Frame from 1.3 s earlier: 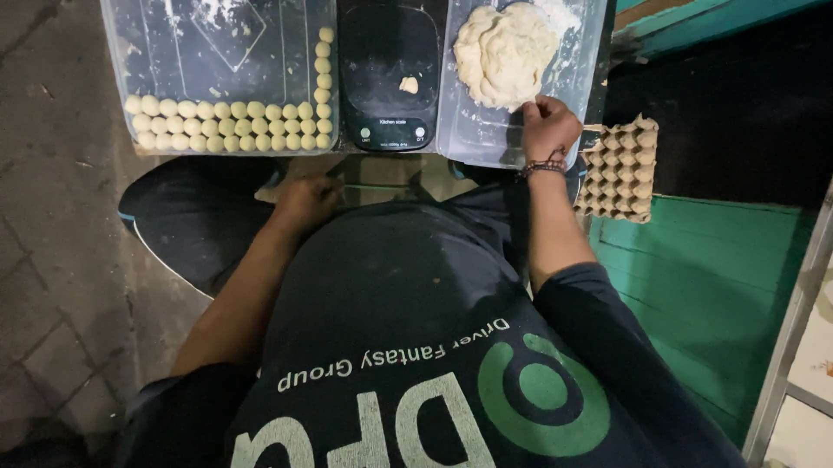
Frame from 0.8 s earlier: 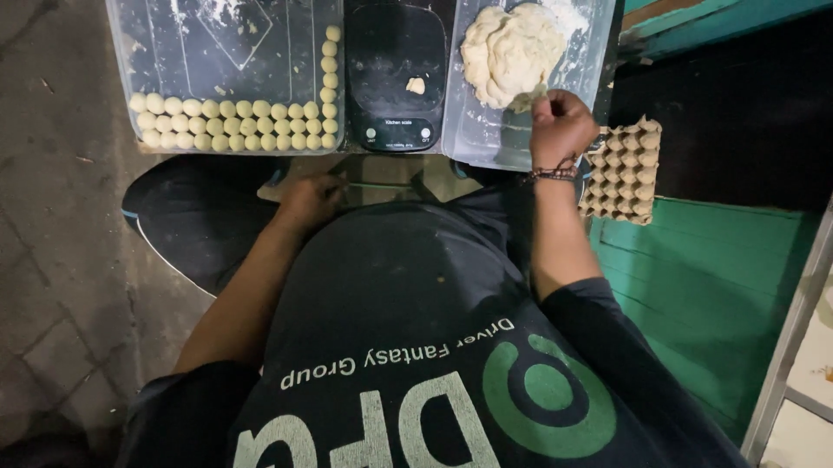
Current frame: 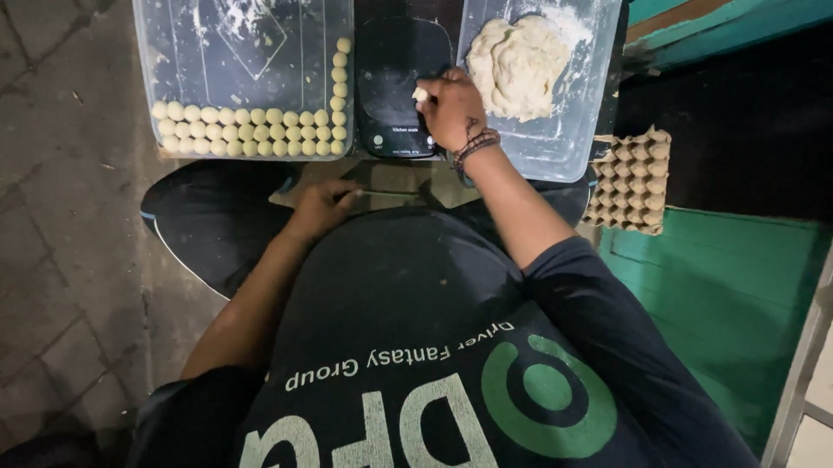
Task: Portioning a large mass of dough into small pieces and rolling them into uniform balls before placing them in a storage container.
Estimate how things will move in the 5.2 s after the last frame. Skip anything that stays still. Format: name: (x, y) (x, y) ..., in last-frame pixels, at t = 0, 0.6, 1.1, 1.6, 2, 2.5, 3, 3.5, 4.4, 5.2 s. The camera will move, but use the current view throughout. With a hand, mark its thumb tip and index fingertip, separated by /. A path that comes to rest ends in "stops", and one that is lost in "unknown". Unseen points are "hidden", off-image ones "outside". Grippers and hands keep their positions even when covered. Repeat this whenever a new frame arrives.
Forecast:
left hand: (359, 197)/(363, 189) (390, 112)/(399, 73) (463, 212)/(494, 103) (486, 172)/(486, 81) (484, 196)/(498, 114) (482, 216)/(510, 110) (489, 216)/(515, 122) (476, 202)/(496, 92) (484, 220)/(518, 124) (471, 192)/(492, 67)
right hand: (427, 99)/(418, 80) (378, 136)/(388, 146) (480, 105)/(457, 75) (448, 120)/(369, 98) (502, 71)/(429, 66) (480, 111)/(381, 76) (473, 107)/(392, 62) (503, 97)/(414, 59) (505, 157)/(476, 69) (508, 150)/(434, 51)

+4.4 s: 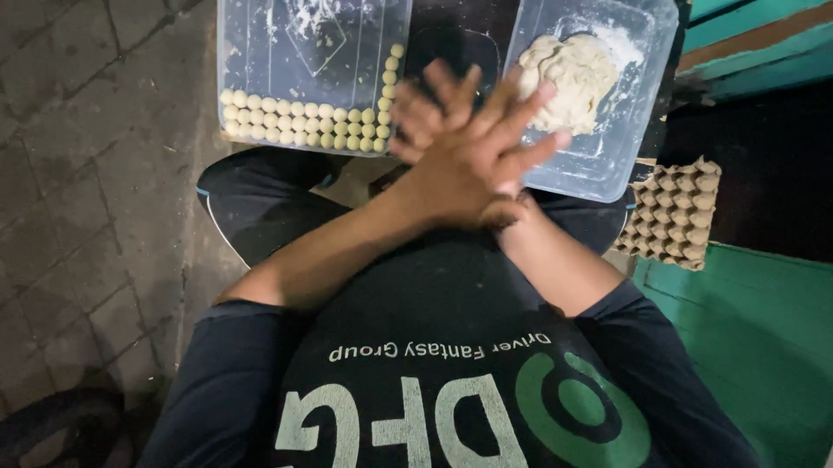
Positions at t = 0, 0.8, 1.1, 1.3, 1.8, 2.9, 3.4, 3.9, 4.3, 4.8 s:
left hand: (521, 221)/(565, 131) (511, 194)/(544, 75) (530, 199)/(556, 106) (529, 217)/(569, 134) (525, 208)/(565, 114) (531, 199)/(554, 95) (513, 196)/(549, 89) (524, 205)/(554, 108) (487, 155)/(482, 50) (462, 128)/(463, 121)
right hand: (549, 162)/(529, 73) (552, 156)/(489, 54) (539, 165)/(532, 88) (561, 113)/(481, 46) (571, 90)/(502, 64) (549, 159)/(513, 60) (558, 143)/(478, 55) (516, 93)/(451, 57) (423, 189)/(432, 180) (488, 87)/(448, 85)

